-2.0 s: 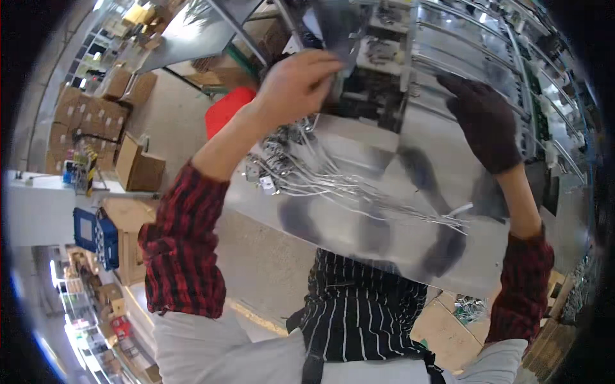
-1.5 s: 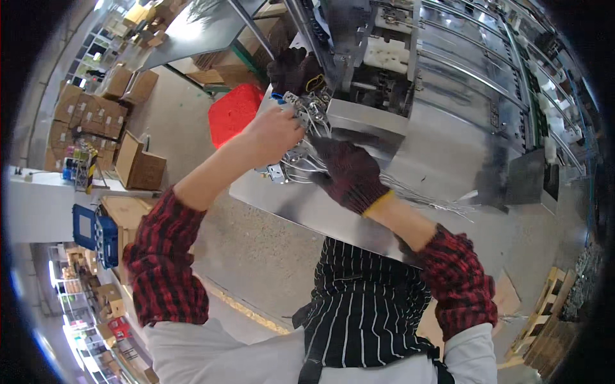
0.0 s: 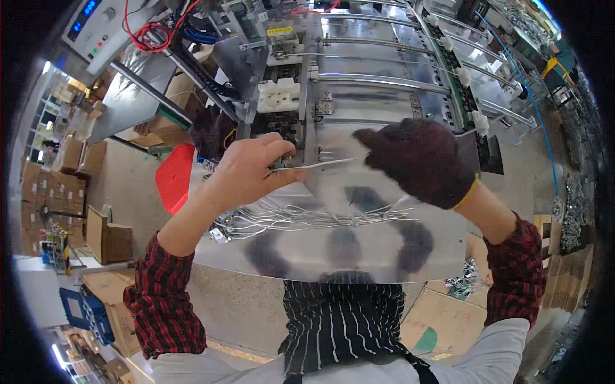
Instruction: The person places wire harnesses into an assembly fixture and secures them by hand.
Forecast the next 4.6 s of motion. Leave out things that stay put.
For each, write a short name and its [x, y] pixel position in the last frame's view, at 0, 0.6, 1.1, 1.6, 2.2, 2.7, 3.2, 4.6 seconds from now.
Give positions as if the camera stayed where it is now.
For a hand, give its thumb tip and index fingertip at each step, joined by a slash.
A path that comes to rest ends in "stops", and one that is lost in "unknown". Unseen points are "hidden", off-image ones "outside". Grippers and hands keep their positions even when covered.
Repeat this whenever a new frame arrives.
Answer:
metal switch with long silver wire: [341, 160] [343, 108] [344, 99] [339, 101] [363, 110] [325, 104] [355, 54] [355, 54]
left hand: [301, 179]/[288, 153] [275, 119]/[276, 93] [274, 108]/[275, 98] [284, 105]/[271, 93] [278, 105]/[264, 97] [263, 109]/[271, 97] [185, 183]/[190, 172] [248, 210]/[235, 182]
right hand: [379, 158]/[362, 133] [403, 126]/[391, 116] [392, 107]/[378, 99] [388, 105]/[382, 104] [487, 129]/[483, 121] [347, 112]/[332, 96] [349, 193]/[329, 178] [396, 212]/[375, 194]

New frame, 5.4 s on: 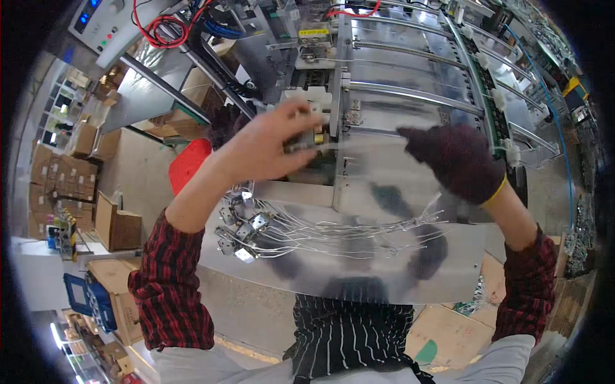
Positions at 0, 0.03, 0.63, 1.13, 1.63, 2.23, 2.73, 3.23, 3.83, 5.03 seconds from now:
metal switch with long silver wire: [365, 136] [362, 131] [366, 113] [365, 113] [384, 111] [380, 113] [364, 107] [386, 65] stops
metal switch with long silver wire: hidden hidden hidden hidden hidden hidden hidden [275, 210] [168, 203] [366, 181]
left hand: [316, 165]/[316, 136] [311, 152]/[312, 122] [301, 117]/[306, 91] [297, 117]/[307, 98] [297, 114]/[294, 98] [292, 116]/[301, 101] [289, 118]/[297, 102] [237, 186]/[233, 177] [101, 199]/[86, 191] [313, 187]/[317, 155]
right hand: [432, 153]/[405, 133] [429, 146]/[402, 126] [407, 125]/[392, 111] [398, 123]/[388, 112] [480, 140]/[471, 125] [514, 137]/[509, 121] [377, 123]/[364, 109] [319, 243]/[305, 229] [284, 221]/[280, 208] [436, 185]/[427, 178]

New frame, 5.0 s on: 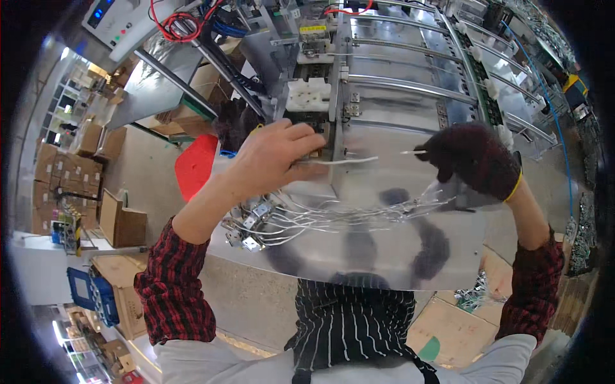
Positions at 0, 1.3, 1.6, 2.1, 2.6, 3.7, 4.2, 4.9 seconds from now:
metal switch with long silver wire: [365, 159] [400, 110] [392, 111] [355, 108] [386, 58] stops
metal switch with long silver wire: hidden hidden hidden hidden hidden [127, 335] [350, 221] [376, 117]
left hand: [316, 168]/[319, 138] [317, 105]/[299, 93] [311, 105]/[294, 93] [296, 106]/[305, 93] [239, 171]/[237, 165] [136, 188]/[117, 179] [312, 203]/[300, 172] [314, 127]/[319, 96]
right hand: [433, 165]/[424, 159] [518, 150]/[517, 140] [512, 145]/[512, 139] [371, 118]/[363, 98] [370, 183]/[356, 164] [262, 198]/[238, 165] [383, 197]/[374, 173] [482, 154]/[473, 147]

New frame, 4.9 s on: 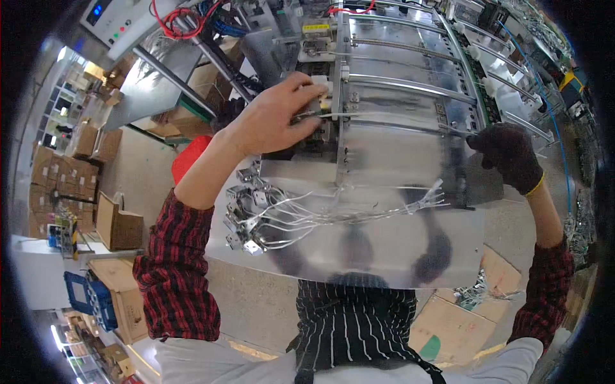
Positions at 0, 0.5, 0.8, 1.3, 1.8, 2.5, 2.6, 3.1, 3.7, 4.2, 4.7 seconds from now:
metal switch with long silver wire: [380, 115] [373, 110] [362, 105] [379, 110] [367, 108] [387, 60] stops
metal switch with long silver wire: hidden hidden hidden hidden hidden [288, 195] [266, 210] [265, 218] [351, 223] [370, 220] [373, 104]
left hand: [316, 126]/[321, 95] [306, 103]/[310, 83] [305, 105]/[301, 88] [300, 104]/[297, 87] [289, 107]/[296, 94] [233, 222]/[239, 212] [234, 226]/[239, 215] [213, 223]/[210, 207] [304, 231]/[281, 201] [321, 216]/[309, 191] [303, 109]/[304, 73]
right hand: [483, 151]/[473, 145] [462, 128]/[458, 126] [479, 129]/[474, 125] [510, 140]/[509, 137] [408, 114]/[399, 94] [327, 211]/[303, 193] [291, 219]/[269, 203] [298, 223]/[287, 215] [420, 213]/[409, 193] [412, 217]/[402, 204] [407, 113]/[406, 120]

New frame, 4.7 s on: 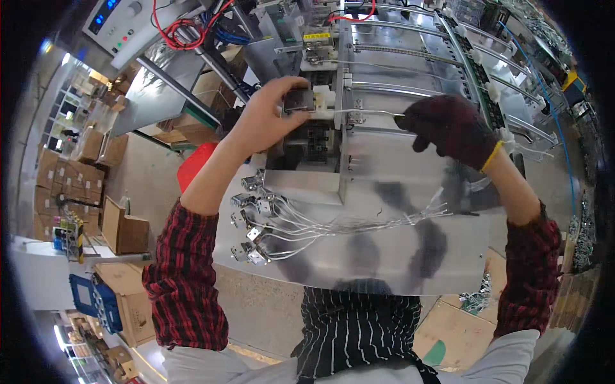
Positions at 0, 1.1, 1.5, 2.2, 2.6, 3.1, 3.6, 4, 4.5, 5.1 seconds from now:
metal switch with long silver wire: [375, 112] [377, 112] [390, 111] [378, 113] [370, 101] [383, 64] stops
metal switch with long silver wire: hidden hidden hidden hidden hidden [295, 203] [206, 191] [198, 192] [270, 171] [388, 218]
left hand: [306, 117]/[307, 82] [320, 113]/[308, 94] [315, 111]/[306, 91] [313, 108]/[309, 92] [304, 110]/[308, 94] [282, 193]/[267, 184] [140, 183]/[127, 172] [137, 201]/[119, 195] [200, 172]/[176, 154] [349, 231]/[343, 201]
right hand: [409, 121]/[408, 128] [556, 171]/[559, 156] [487, 138]/[480, 121] [419, 126]/[417, 104] [372, 111]/[363, 97] [309, 238]/[296, 217] [331, 208]/[338, 203] [335, 208]/[323, 189] [448, 288]/[480, 238] [419, 235]/[413, 218]

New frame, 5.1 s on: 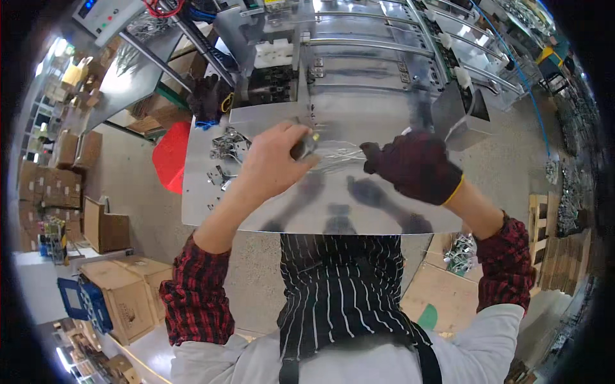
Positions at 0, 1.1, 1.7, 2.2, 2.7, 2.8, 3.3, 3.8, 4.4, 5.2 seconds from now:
metal switch with long silver wire: [351, 145] [343, 120] [339, 110] [325, 54] [324, 54] [318, 57] [357, 57] [354, 60] [326, 57] hidden
left hand: [314, 159]/[306, 132] [289, 129]/[278, 106] [296, 123]/[286, 100] [268, 62]/[269, 39] [281, 64]/[274, 53] [291, 66]/[279, 56] [282, 65]/[269, 55] [277, 63]/[266, 52] [263, 64]/[266, 55] [244, 214]/[245, 202]
right hand: [386, 163]/[377, 145] [433, 134]/[428, 113] [381, 123]/[360, 110] [354, 61]/[342, 55] [347, 55]/[340, 51] [337, 60]/[331, 52] [434, 73]/[428, 66] [474, 88]/[473, 85] [341, 65]/[330, 57] [273, 206]/[253, 190]

